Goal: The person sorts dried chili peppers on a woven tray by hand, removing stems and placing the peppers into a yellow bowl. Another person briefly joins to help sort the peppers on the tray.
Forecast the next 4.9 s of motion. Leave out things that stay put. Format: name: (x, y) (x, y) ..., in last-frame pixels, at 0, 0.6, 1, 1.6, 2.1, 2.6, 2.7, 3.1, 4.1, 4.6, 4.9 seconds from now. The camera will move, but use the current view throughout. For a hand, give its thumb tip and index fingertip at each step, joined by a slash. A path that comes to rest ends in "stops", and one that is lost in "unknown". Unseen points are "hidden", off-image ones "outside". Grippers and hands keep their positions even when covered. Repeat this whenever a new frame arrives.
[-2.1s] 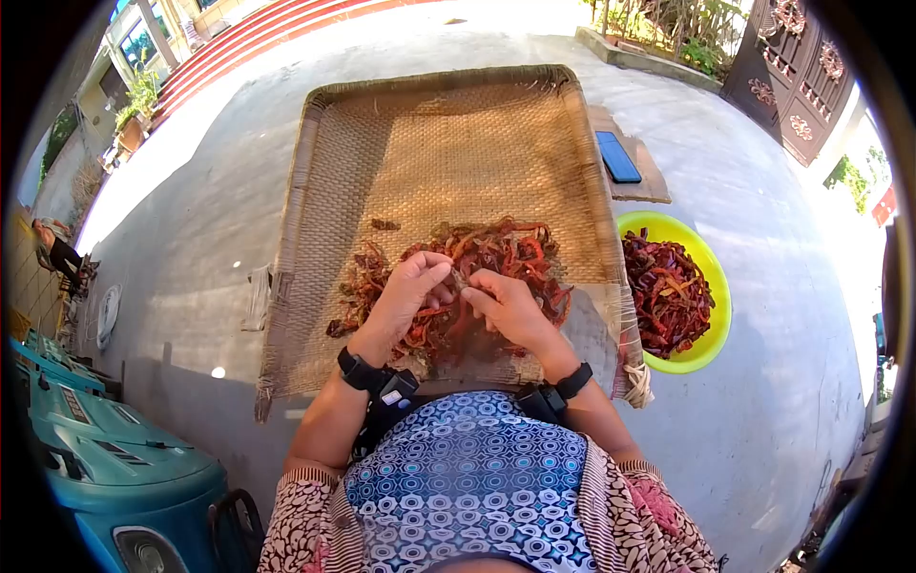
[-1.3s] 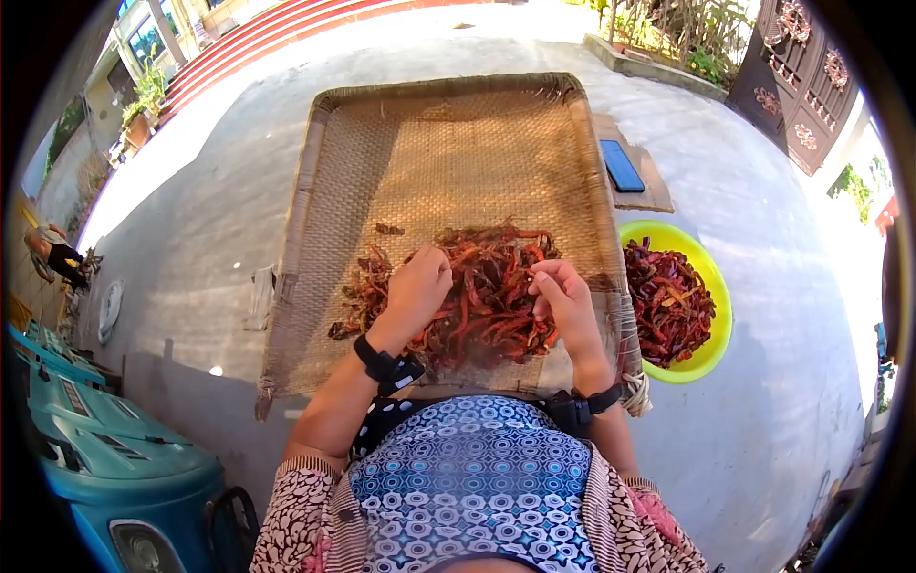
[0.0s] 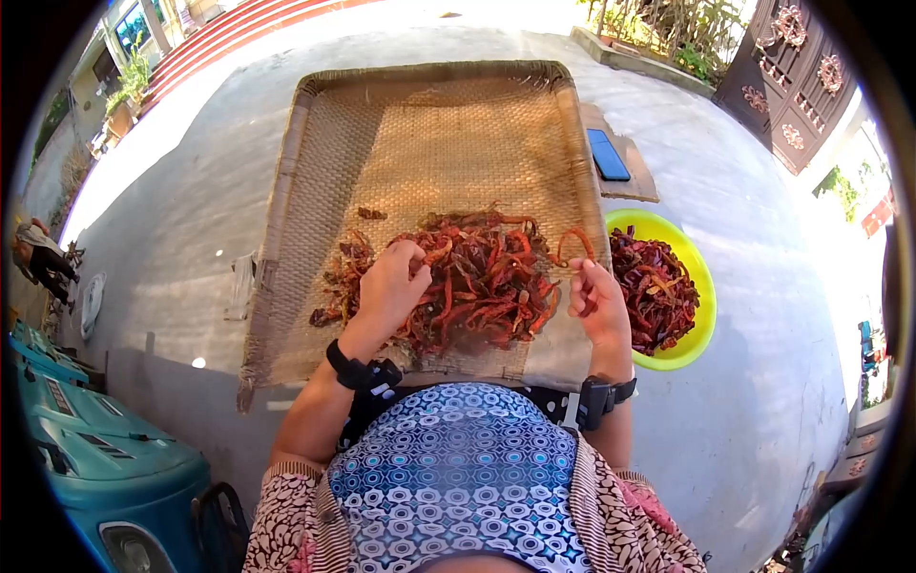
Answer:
curved red chili pepper: (575, 235) (610, 220) hidden hidden hidden hidden hidden hidden hidden hidden hidden
dried red chili pepper: hidden (446, 273) (482, 286) hidden hidden hidden hidden hidden hidden hidden hidden
dried red chili pepper: hidden hidden hidden hidden hidden hidden (421, 252) (456, 298) hidden hidden hidden
left hand: (425, 268)/(418, 261) (445, 279)/(438, 269) (467, 293)/(464, 281) (443, 277)/(434, 272) (415, 261)/(414, 255) (411, 266)/(417, 259) (416, 267)/(419, 258) (448, 303)/(448, 290) (445, 293)/(443, 287) (466, 253)/(474, 240) (466, 264)/(464, 256)
right hand: (588, 263)/(573, 264) (624, 247)/(601, 243) (502, 279)/(494, 281) (526, 276)/(517, 274) (483, 293)/(479, 302) (610, 259)/(595, 250) (545, 267)/(535, 263) (463, 302)/(467, 310) (487, 297)/(484, 289) (646, 265)/(626, 256) (556, 272)/(546, 266)

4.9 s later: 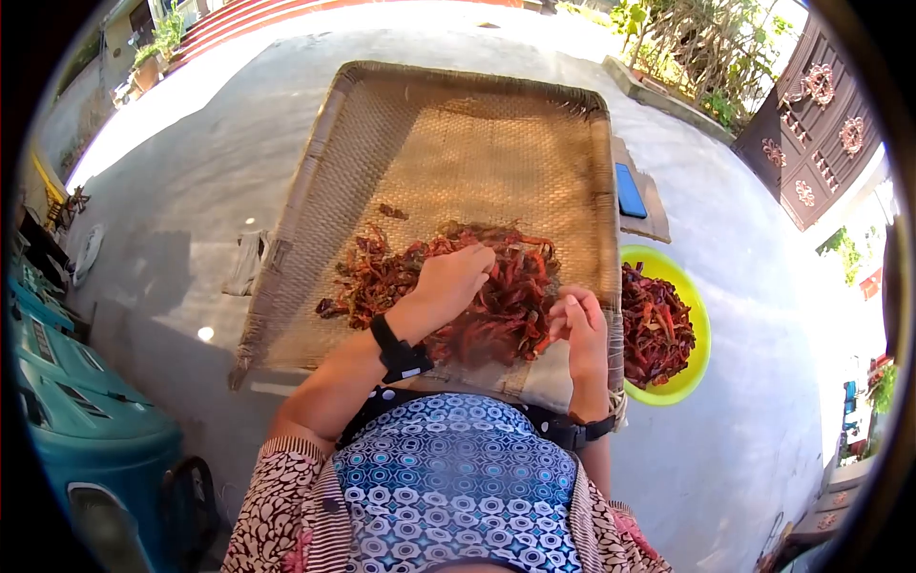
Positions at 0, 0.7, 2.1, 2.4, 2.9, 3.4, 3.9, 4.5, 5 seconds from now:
dried red chili pepper: (494, 269) (635, 286) hidden hidden hidden hidden hidden hidden hidden
dark dried chili pepper: hidden hidden hidden hidden hidden hidden (481, 287) (493, 307) hidden
left hand: (486, 277)/(485, 269) (470, 244)/(467, 231) (477, 276)/(478, 285) (487, 282)/(491, 291) (491, 299)/(493, 297) (482, 300)/(484, 293) (484, 293)/(485, 262) (495, 316)/(501, 286) (462, 329)/(470, 319)
right hand: (572, 298)/(562, 291) (652, 300)/(635, 285) (515, 278)/(524, 274) (509, 280)/(517, 279) (636, 286)/(625, 280) (522, 304)/(518, 297) (534, 298)/(529, 287) (503, 316)/(506, 307) (598, 299)/(593, 296)

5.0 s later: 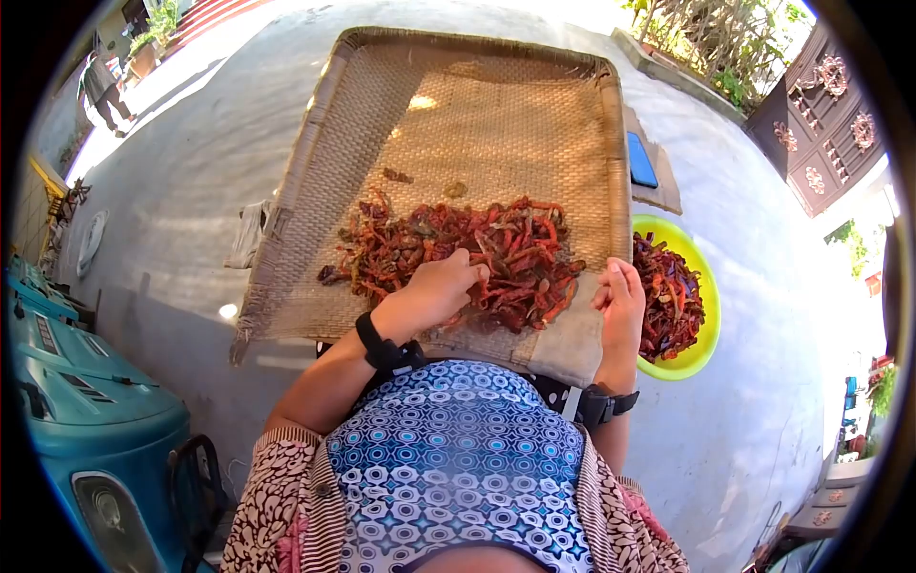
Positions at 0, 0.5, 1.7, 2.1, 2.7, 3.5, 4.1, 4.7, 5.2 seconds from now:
dark red chili pepper: hidden hidden (471, 269) (490, 270) (491, 272) (580, 262) hidden hidden hidden
dried red chili pepper: hidden hidden hidden hidden hidden hidden hidden (463, 279) (686, 257)
left hand: (469, 294)/(477, 284) (474, 283)/(463, 275) (470, 282)/(470, 268) (480, 277)/(478, 267) (473, 265)/(477, 266) (465, 263)/(465, 263) (453, 265)/(455, 258) (451, 263)/(454, 270) (458, 264)/(453, 257)
right hand: (610, 265)/(604, 262) (538, 289)/(543, 285) (635, 271)/(617, 260) (498, 281)/(505, 262) (511, 277)/(513, 279) (591, 264)/(587, 259) (541, 259)/(546, 249) (475, 291)/(478, 277) (634, 253)/(628, 242)

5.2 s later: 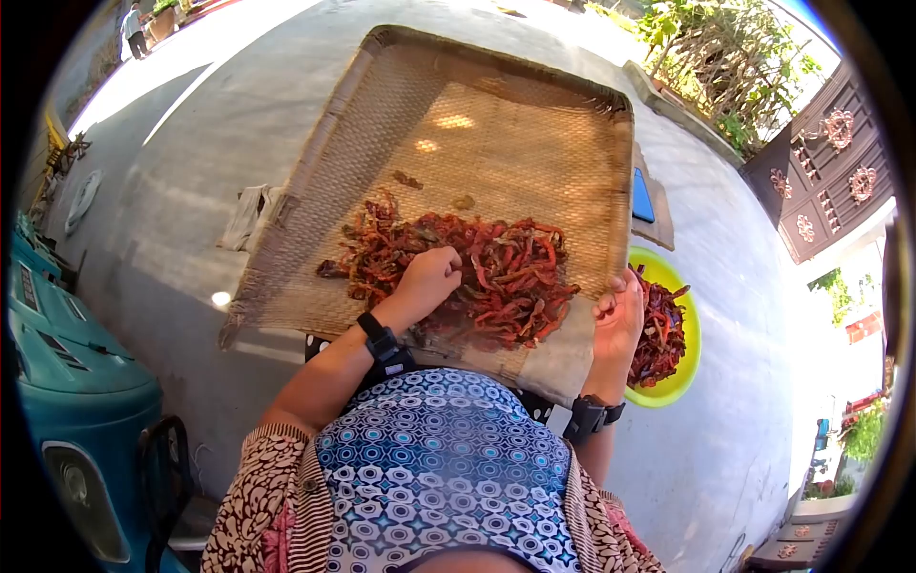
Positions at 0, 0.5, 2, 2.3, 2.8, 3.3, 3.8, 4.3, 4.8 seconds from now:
dried red chili pepper: hidden hidden (460, 261) (485, 268) (671, 281) hidden hidden hidden hidden
dried red chili pepper: hidden hidden hidden hidden hidden (453, 261) (617, 286) hidden hidden
left hand: (461, 275)/(456, 267) (461, 259)/(462, 257) (454, 262)/(451, 259) (466, 280)/(464, 275) (399, 244)/(397, 234) (445, 266)/(444, 258) (417, 234)/(419, 217) (458, 227)/(453, 186) (471, 256)/(479, 228)
right hand: (631, 283)/(626, 273) (536, 270)/(536, 268) (545, 283)/(540, 279) (500, 275)/(500, 270) (661, 305)/(649, 293) (530, 282)/(521, 277) (627, 289)/(626, 284) (548, 232)/(571, 222) (493, 216)/(490, 218)

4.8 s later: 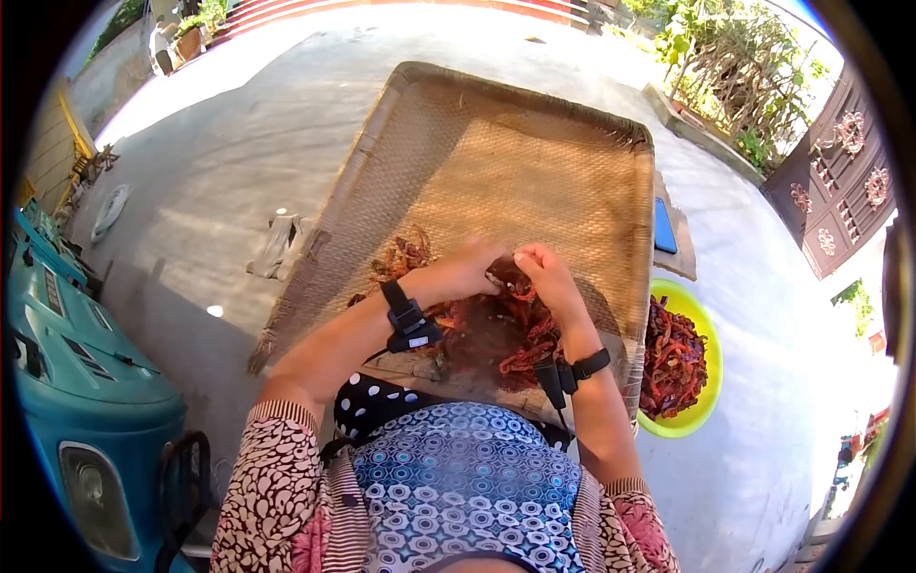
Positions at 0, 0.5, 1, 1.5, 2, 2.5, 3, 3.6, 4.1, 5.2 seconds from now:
pile of dried chili peppers: (501, 301) (468, 308) (507, 315) stops
dried red chili pepper: hidden hidden hidden (469, 295) (511, 324) (558, 312) hidden hidden hidden hidden
dried red chili pepper: hidden hidden hidden hidden hidden hidden (492, 294) (519, 321) (596, 324) hidden
left hand: (497, 294)/(504, 266) (447, 276)/(450, 273) (475, 301)/(474, 299) (473, 306)/(465, 290) (497, 333)/(501, 325) (474, 325)/(478, 306) (490, 308)/(490, 288) (507, 326)/(515, 302) (524, 292)/(521, 289) (473, 293)/(465, 292)
right hand: (518, 255)/(515, 256) (483, 291)/(487, 269) (508, 318)/(510, 310) (621, 307)/(608, 300) (516, 335)/(517, 322) (560, 315)/(559, 310) (600, 313)/(591, 304) (542, 321)/(540, 315) (614, 323)/(604, 313) (554, 319)/(548, 311)

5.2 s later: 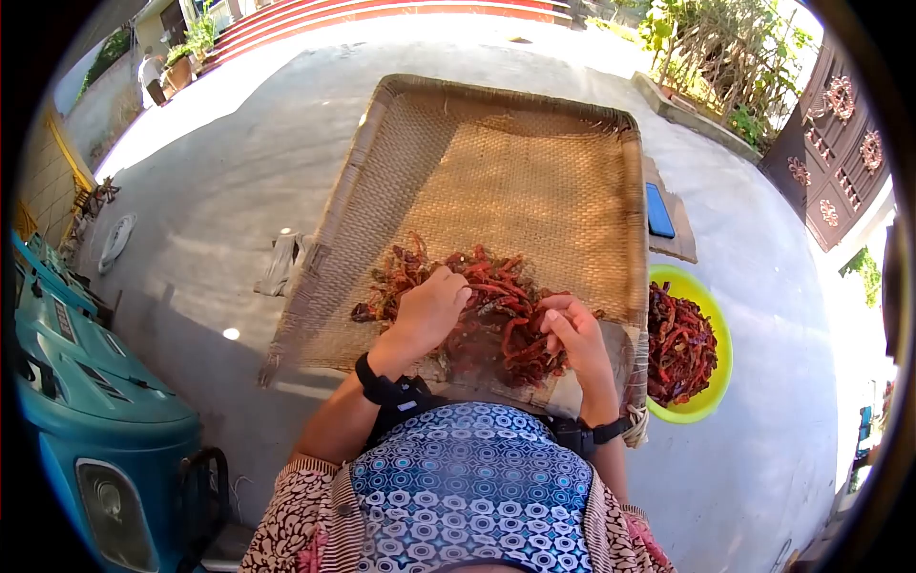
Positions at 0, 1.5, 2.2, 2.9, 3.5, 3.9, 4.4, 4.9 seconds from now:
dried red chili pepper: hidden hidden hidden (487, 304) (534, 316) hidden hidden hidden
dried red chili pepper: hidden hidden hidden hidden hidden hidden (562, 298) (617, 296)
left hand: (469, 292)/(461, 292) (469, 284)/(472, 271) (475, 298)/(469, 291) (489, 306)/(489, 299) (530, 318)/(529, 309) (521, 365)/(535, 347) (490, 299)/(491, 295) (492, 302)/(495, 298)
right hand: (550, 312)/(545, 304) (660, 311)/(644, 305) (533, 309)/(533, 301) (576, 304)/(571, 300) (532, 322)/(532, 317) (690, 318)/(669, 305) (566, 301)/(570, 289) (625, 301)/(613, 304)

